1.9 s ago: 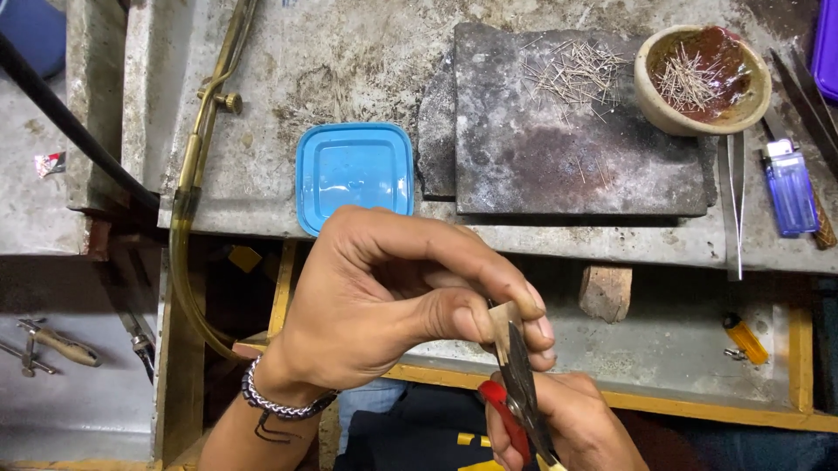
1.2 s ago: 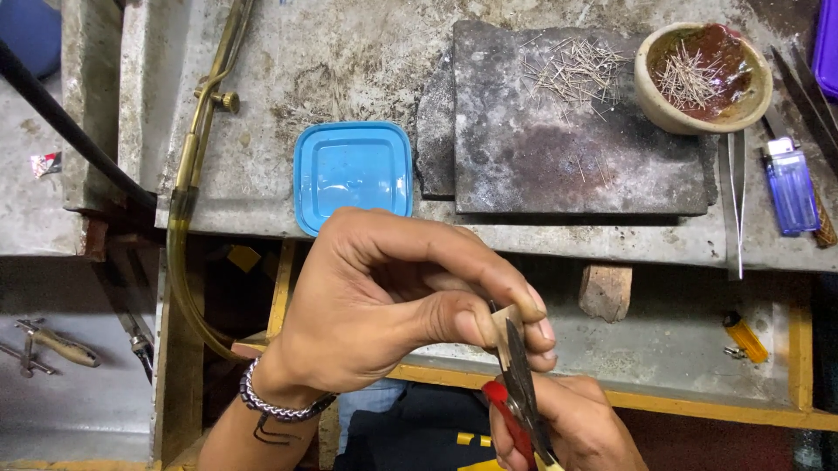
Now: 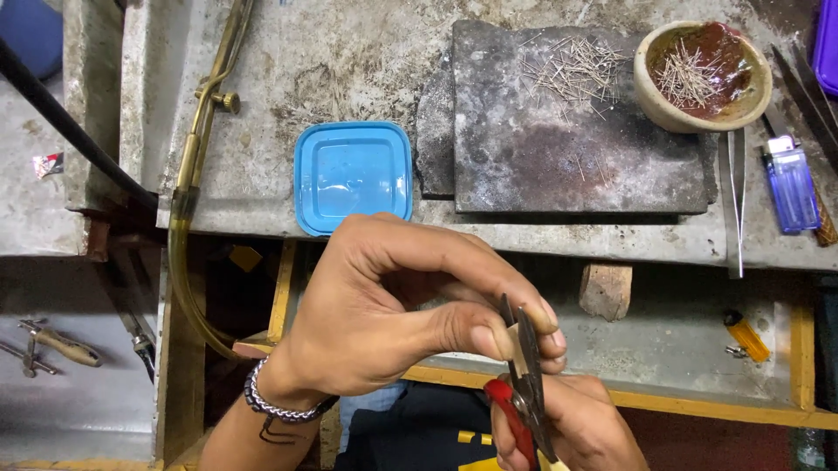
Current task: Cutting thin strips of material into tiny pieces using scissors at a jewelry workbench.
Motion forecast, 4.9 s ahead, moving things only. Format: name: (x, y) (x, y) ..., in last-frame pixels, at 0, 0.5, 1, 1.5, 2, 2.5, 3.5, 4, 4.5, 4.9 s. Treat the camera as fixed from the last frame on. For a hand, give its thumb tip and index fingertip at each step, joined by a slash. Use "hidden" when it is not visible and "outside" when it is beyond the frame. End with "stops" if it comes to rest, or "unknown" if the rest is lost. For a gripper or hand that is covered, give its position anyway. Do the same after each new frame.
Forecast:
thin fringed metal strip: (516, 345) (513, 344) (497, 327) (500, 328) (506, 335) (505, 334) (499, 327) (504, 330) (506, 338) (510, 347)
left hand: (504, 337)/(529, 309) (498, 335)/(527, 309) (479, 320)/(513, 295) (483, 322)/(525, 293) (489, 327)/(527, 309) (491, 325)/(528, 301) (484, 318)/(519, 295) (489, 323)/(527, 301) (495, 328)/(525, 302) (496, 338)/(522, 310)
right hand: (502, 408)/(501, 453) (498, 443)/(497, 447) (490, 405)/(501, 454) (498, 396)/(496, 448) (492, 378)/(500, 451) (494, 406)/(498, 453) (489, 373)/(496, 450) (498, 399)/(499, 456) (503, 399)/(500, 451) (502, 380)/(502, 454)

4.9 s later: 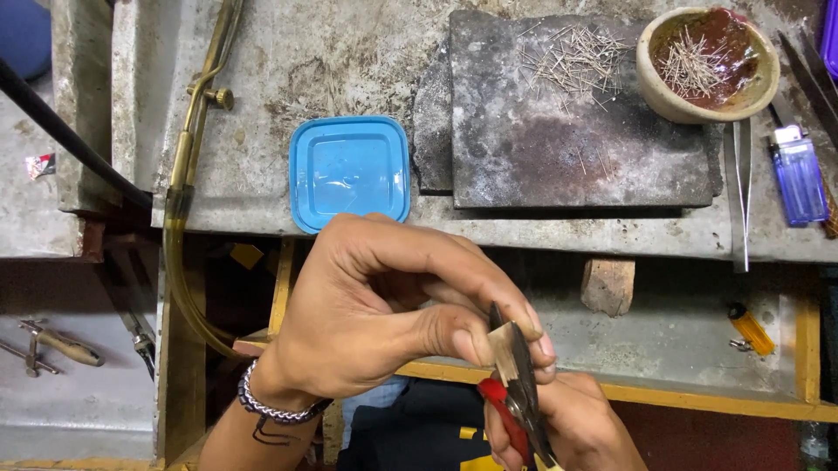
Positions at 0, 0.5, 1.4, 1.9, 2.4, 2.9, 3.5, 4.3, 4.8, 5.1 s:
thin fringed metal strip: (503, 351) (502, 351) (494, 339) (497, 347) (497, 354) (504, 358) (501, 355) (485, 327) (493, 342) (490, 347)
left hand: (487, 342)/(516, 311) (482, 340)/(513, 310) (476, 324)/(511, 298) (483, 331)/(509, 308) (482, 338)/(509, 314) (485, 348)/(512, 322) (484, 346)/(509, 315) (469, 312)/(505, 293) (478, 328)/(513, 307) (474, 329)/(504, 312)
right hand: (501, 377)/(500, 452) (499, 395)/(500, 454) (482, 380)/(499, 451) (495, 375)/(488, 448) (498, 380)/(497, 456) (507, 392)/(480, 443) (495, 460)/(473, 427) (491, 372)/(487, 448) (485, 378)/(489, 451) (492, 374)/(487, 450)

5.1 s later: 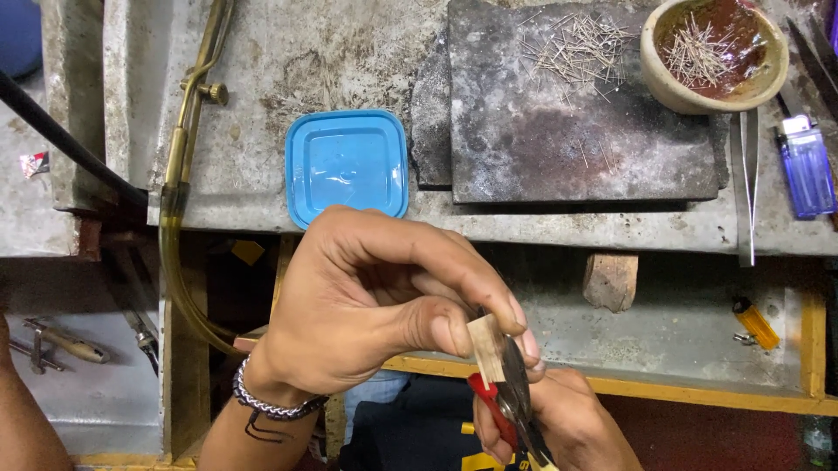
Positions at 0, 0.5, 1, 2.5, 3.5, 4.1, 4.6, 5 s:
thin fringed metal strip: (487, 347) (490, 350) (484, 351) (474, 322) (474, 320) (470, 327) (474, 334) (472, 333)
left hand: (469, 329)/(502, 310) (473, 331)/(505, 306) (466, 337)/(501, 305) (453, 303)/(495, 285) (457, 305)/(490, 284) (448, 310)/(479, 286) (461, 317)/(490, 298) (457, 313)/(488, 294)
right hand: (493, 370)/(488, 447) (494, 374)/(490, 446) (491, 448)/(490, 446) (486, 380)/(490, 448) (496, 417)/(493, 441) (488, 403)/(484, 431) (494, 430)/(493, 438) (489, 434)/(486, 430)

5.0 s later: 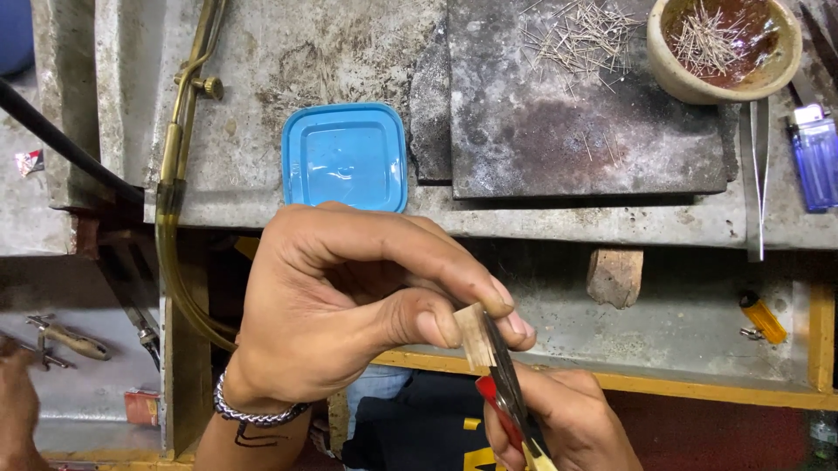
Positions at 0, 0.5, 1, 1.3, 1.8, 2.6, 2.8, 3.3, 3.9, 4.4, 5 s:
scissors with red and yellow handles: (511, 399) (511, 401) (510, 404) (509, 407) (513, 411) (515, 409) (515, 408) (507, 407) (543, 385) (482, 335) (479, 355)
thin fringed metal strip: (474, 338) (477, 348) (478, 355) (476, 356) (477, 351) (496, 369) (493, 369) (479, 351) (410, 316) (334, 322) (432, 363)
left hand: (457, 317)/(490, 295) (462, 333)/(494, 304) (462, 342)/(486, 311) (459, 343)/(488, 311) (466, 335)/(494, 307) (485, 354)/(504, 323) (482, 354)/(503, 324) (474, 333)/(492, 306) (398, 302)/(413, 290) (327, 321)/(331, 314) (421, 377)/(428, 373)
right hand: (492, 435)/(489, 430) (483, 441)/(503, 451) (491, 433)/(510, 456) (484, 438)/(498, 452) (485, 398)/(492, 454) (497, 415)/(493, 451) (486, 432)/(493, 451) (484, 402)/(493, 442) (515, 363)/(518, 412) (450, 358)/(464, 349) (433, 366)/(455, 353)

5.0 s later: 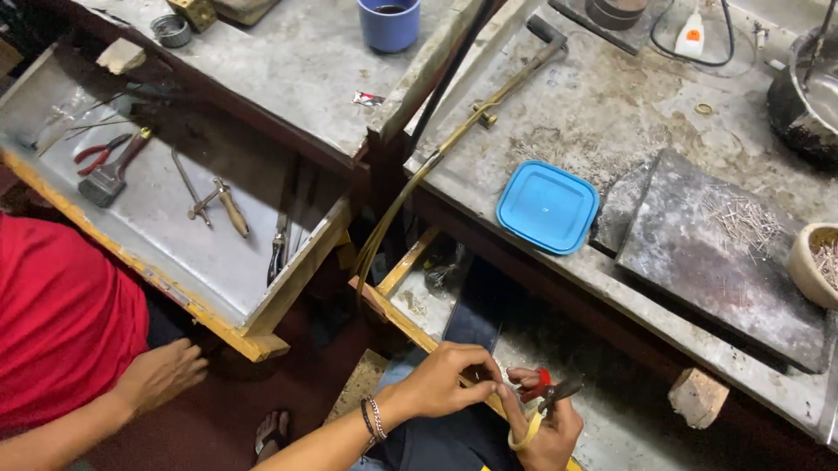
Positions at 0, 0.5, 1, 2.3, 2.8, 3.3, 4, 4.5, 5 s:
scissors with red and yellow handles: (543, 399) (533, 405) (531, 401) (566, 402) (559, 392) (558, 393) (559, 403) (626, 395) (686, 387)
thin fringed metal strip: (505, 381) (493, 385) hidden (527, 382) hidden hidden hidden (548, 364) (588, 331)
left hand: (497, 382)/(501, 384) (490, 379)/(492, 377) (494, 383)/(494, 381) (537, 381)/(536, 377) (523, 381)/(520, 380) (519, 373)/(510, 382) (516, 377)/(509, 393) (558, 363)/(551, 361) (602, 326)/(587, 327)
right hand: (500, 385)/(522, 387) (500, 381)/(513, 387) (499, 385)/(510, 389) (525, 384)/(544, 392) (528, 374)/(541, 383) (521, 373)/(535, 381) (511, 381)/(531, 401) (549, 361)/(583, 378) (587, 339)/(628, 355)

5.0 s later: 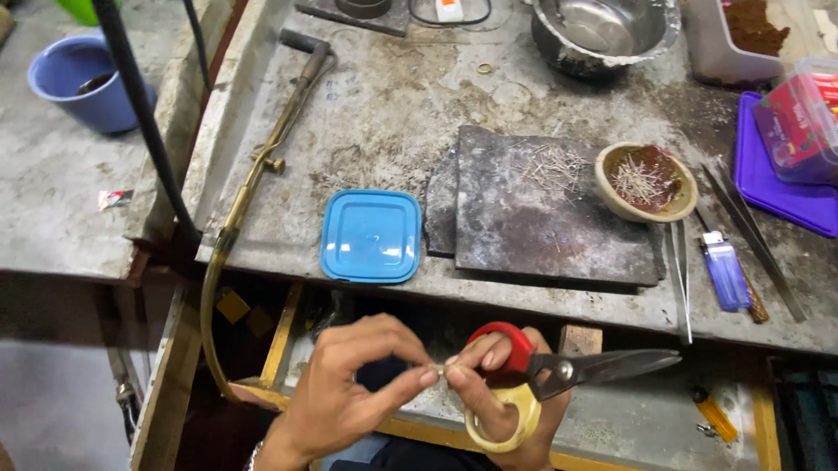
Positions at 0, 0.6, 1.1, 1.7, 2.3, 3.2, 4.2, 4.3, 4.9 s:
scissors with red and yellow handles: (550, 374) (430, 371) (417, 366) (416, 370) (410, 355) (401, 340) (401, 336) stops
thin fringed metal strip: (440, 369) (369, 285) (376, 286) (368, 290) (366, 274) (358, 267) (358, 262) stops
left hand: (440, 372)/(431, 373) (361, 287)/(361, 292) (367, 293)/(366, 302) (359, 294)/(354, 304) (359, 272)/(349, 293) (356, 265)/(350, 280) stops
right hand: (450, 368)/(493, 364) (413, 423)/(410, 378) (398, 416)/(411, 399) (389, 415)/(415, 408) (386, 394)/(414, 402) (387, 377)/(402, 392) (382, 371)/(402, 386) (381, 370)/(403, 385) (381, 365)/(412, 385)

